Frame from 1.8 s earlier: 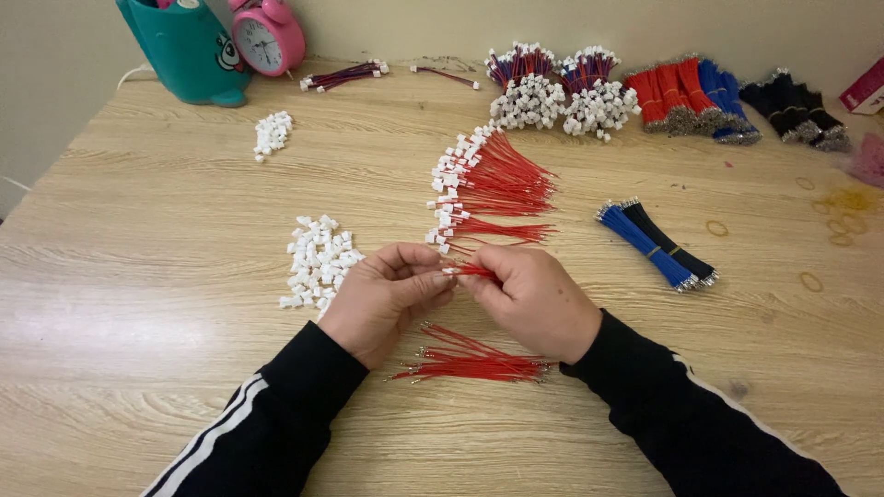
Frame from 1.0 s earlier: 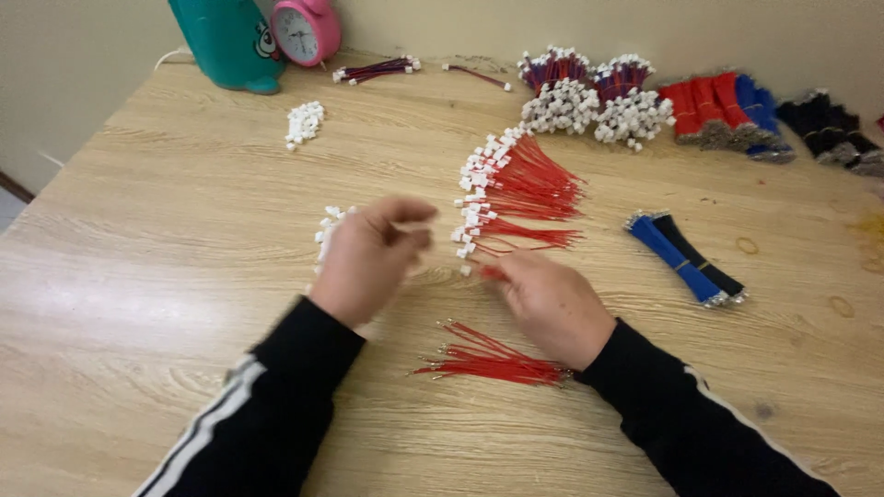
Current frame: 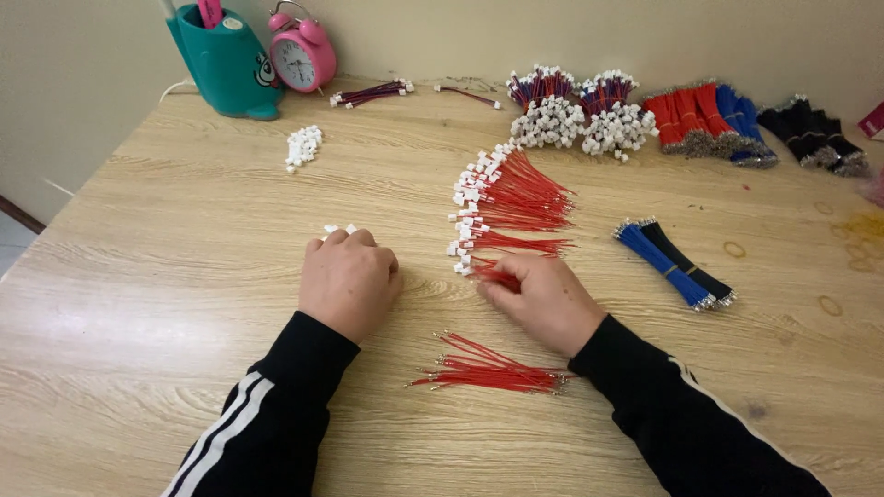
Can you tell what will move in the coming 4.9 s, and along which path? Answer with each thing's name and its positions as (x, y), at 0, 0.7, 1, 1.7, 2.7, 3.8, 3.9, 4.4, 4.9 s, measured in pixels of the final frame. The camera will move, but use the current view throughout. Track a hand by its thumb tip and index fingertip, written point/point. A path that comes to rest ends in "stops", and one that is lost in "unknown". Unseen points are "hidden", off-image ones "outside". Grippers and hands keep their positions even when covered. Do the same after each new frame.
small bunch of red wires: (497, 276) (504, 262) (505, 267) (498, 270) (494, 271) (511, 240) (514, 238) (563, 208) (500, 251)
left hand: (394, 273)/(388, 276) (450, 268)/(459, 259) (446, 261)/(454, 264) (457, 264)/(461, 269) (460, 262)/(461, 269) (389, 273)/(383, 266) (387, 268)/(383, 264) (484, 279)/(481, 275) (475, 263)/(479, 253)
right hand: (484, 292)/(487, 289) (487, 271)/(490, 278) (484, 278)/(483, 282) (486, 284)/(494, 287) (483, 281)/(486, 283) (506, 246)/(499, 251) (508, 246)/(502, 253) (549, 211)/(523, 224) (491, 263)/(492, 273)

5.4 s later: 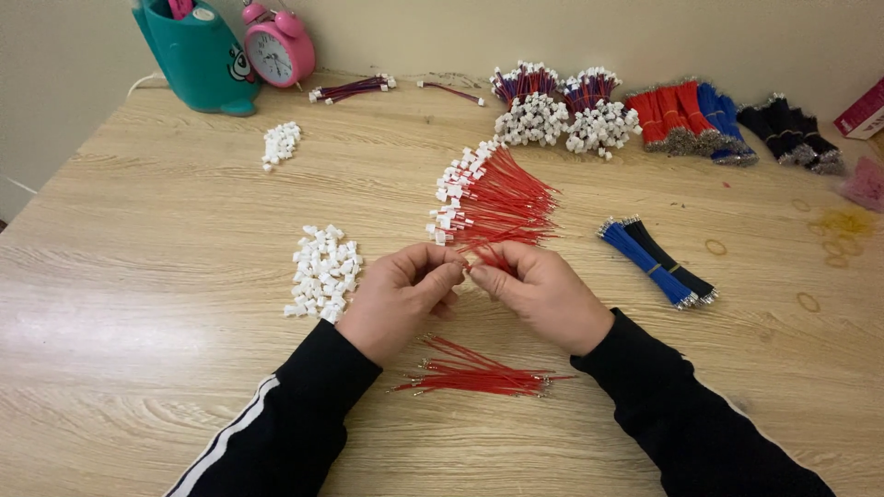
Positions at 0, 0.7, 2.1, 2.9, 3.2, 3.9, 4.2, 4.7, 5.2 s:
small bunch of red wires: (493, 260) (499, 257) (499, 262) (503, 258) (502, 259) (494, 269) (493, 270) (489, 273) (480, 247)
white plastic connector: (463, 266) (466, 265) (459, 267) (456, 262) (459, 265) (458, 267) (463, 268) (460, 269) (443, 263)
left hand: (458, 267)/(463, 266) (459, 267)/(467, 265) (450, 255)/(464, 259) (446, 257)/(460, 256) (446, 261)/(461, 262) (455, 268)/(463, 266) (456, 267)/(461, 267) (457, 268)/(464, 269) (451, 256)/(450, 247)
right hand: (470, 267)/(467, 272) (474, 265)/(471, 263) (478, 275)/(475, 268) (486, 272)/(483, 265) (482, 273)/(487, 268) (480, 278)/(486, 272) (480, 281)/(483, 276) (475, 280)/(477, 271) (488, 260)/(475, 255)

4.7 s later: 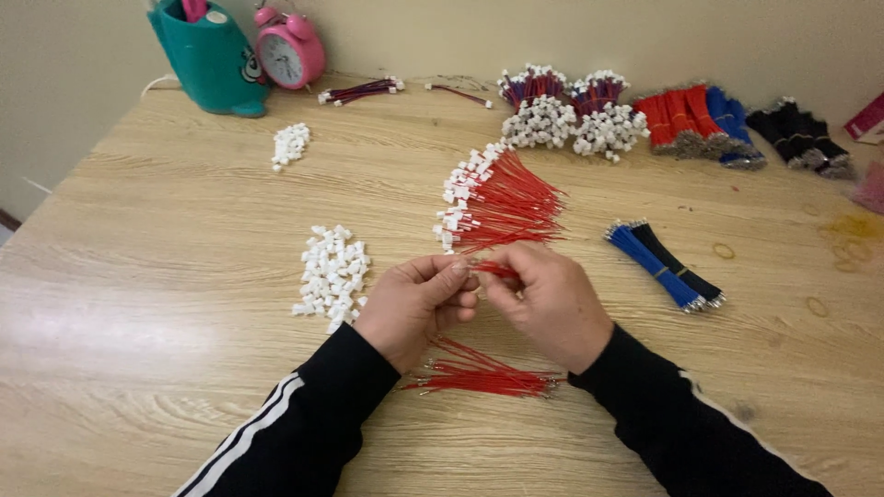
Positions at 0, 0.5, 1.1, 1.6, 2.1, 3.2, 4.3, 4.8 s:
small bunch of red wires: (497, 271) (489, 244) (502, 242) (499, 245) (494, 254) (504, 255) (509, 258) (507, 263)
white plastic connector: (468, 266) (452, 260) (433, 253) (433, 253) (433, 253) hidden hidden hidden
left hand: (465, 266)/(472, 267) (459, 253)/(458, 244) (375, 265)/(368, 251) (369, 258)/(361, 256) (402, 255)/(400, 246) (458, 265)/(467, 255) (455, 257)/(465, 249) (456, 258)/(463, 251)
right hand: (483, 277)/(486, 269) (496, 257)/(484, 252) (500, 247)/(495, 251) (498, 251)/(496, 259) (491, 264)/(484, 265) (487, 264)/(484, 262) stops

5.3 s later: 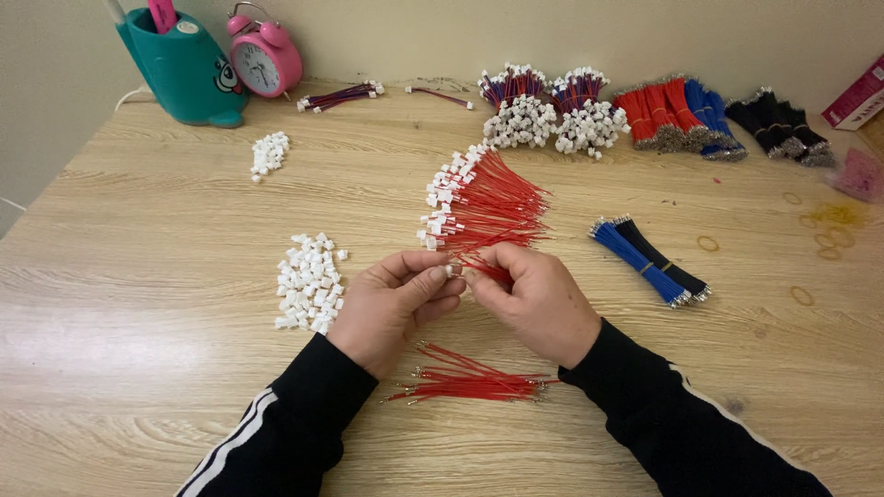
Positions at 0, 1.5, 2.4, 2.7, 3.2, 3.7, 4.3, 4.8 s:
small bunch of red wires: (488, 269) (469, 259) (488, 266) (482, 267) (478, 269) (465, 270) (483, 244) (478, 249)
white plastic connector: hidden (456, 272) (447, 274) (450, 275) (450, 275) (439, 279) (426, 284) (426, 284)
left hand: (444, 269)/(447, 259) (451, 277)/(456, 266) (442, 277)/(448, 263) (444, 276)/(448, 264) (443, 272)/(451, 263) (451, 272)/(457, 260) (291, 245)/(305, 231) (304, 241)/(312, 235)
right hand: (473, 282)/(473, 278) (470, 260)/(468, 276) (471, 280)/(468, 272) (468, 282)/(473, 277) (469, 281)/(471, 273) (464, 285)/(459, 274) (483, 245)/(472, 242) (477, 255)/(469, 256)

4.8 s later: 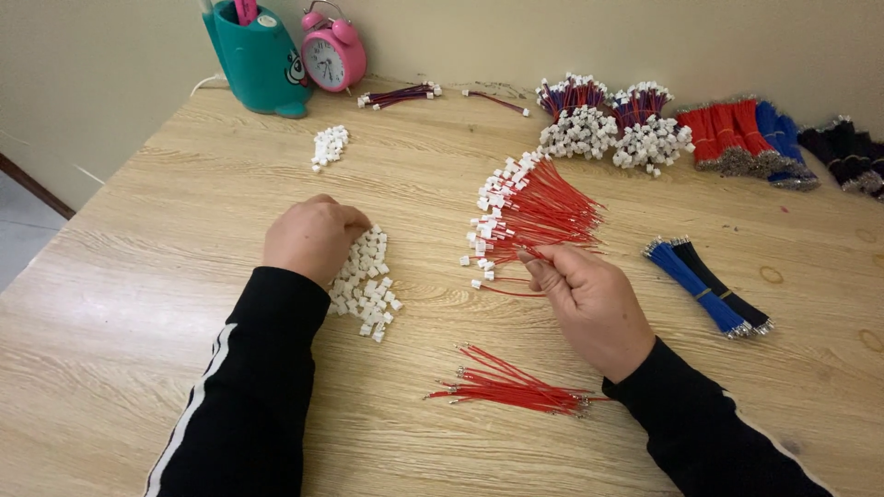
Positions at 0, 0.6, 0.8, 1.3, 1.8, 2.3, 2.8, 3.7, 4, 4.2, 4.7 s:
small bunch of red wires: (533, 254) (533, 257) (531, 263) (522, 264) (544, 268) (545, 268) (543, 271) (533, 276) (532, 259) (540, 251) (536, 260)
white plastic connector: hidden hidden hidden hidden (510, 271) (497, 268) (503, 272) (507, 275) (490, 279) stops
left hand: (357, 231)/(364, 226) (378, 231)/(371, 227) (383, 229)/(375, 227) (496, 270)/(499, 261) (503, 274)/(506, 267) (492, 275)/(495, 257) (493, 277)/(500, 262) (500, 278)/(500, 259) (415, 219)/(416, 193) (339, 233)/(340, 213) (355, 220)/(350, 206)
right hand: (532, 260)/(523, 260) (532, 262)/(524, 264) (523, 271)/(520, 275) (521, 273)/(515, 276) (521, 272)/(517, 273) (518, 271)/(516, 271) (520, 281)/(521, 277) (518, 283)/(516, 277) (527, 267)/(526, 269) (536, 256)/(530, 263) (528, 266)/(527, 275)

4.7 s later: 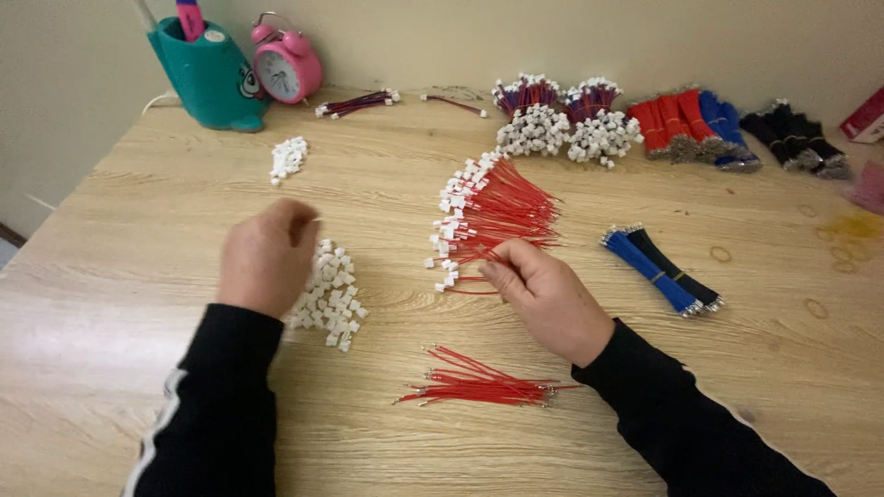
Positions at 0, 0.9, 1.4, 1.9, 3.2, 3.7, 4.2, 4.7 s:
small bunch of red wires: (493, 257) (485, 270) (493, 266) (490, 270) (496, 245) (503, 247) (483, 267) (475, 276)
white plastic connector: hidden (458, 269) (453, 270) (457, 274) (454, 286) (454, 286) (454, 286) hidden
left hand: (316, 229)/(310, 216) (456, 273)/(464, 279) (455, 277)/(459, 257) (462, 285)/(462, 262) (349, 253)/(346, 237) (360, 278)/(360, 266) (386, 280)/(383, 277) (457, 275)/(457, 270)
right hand: (486, 263)/(486, 271) (474, 280)/(474, 275) (483, 276)/(478, 277) (481, 280)/(483, 279) (500, 247)/(489, 251) (502, 255)/(502, 251) (480, 270)/(478, 274) (468, 285)/(467, 288)

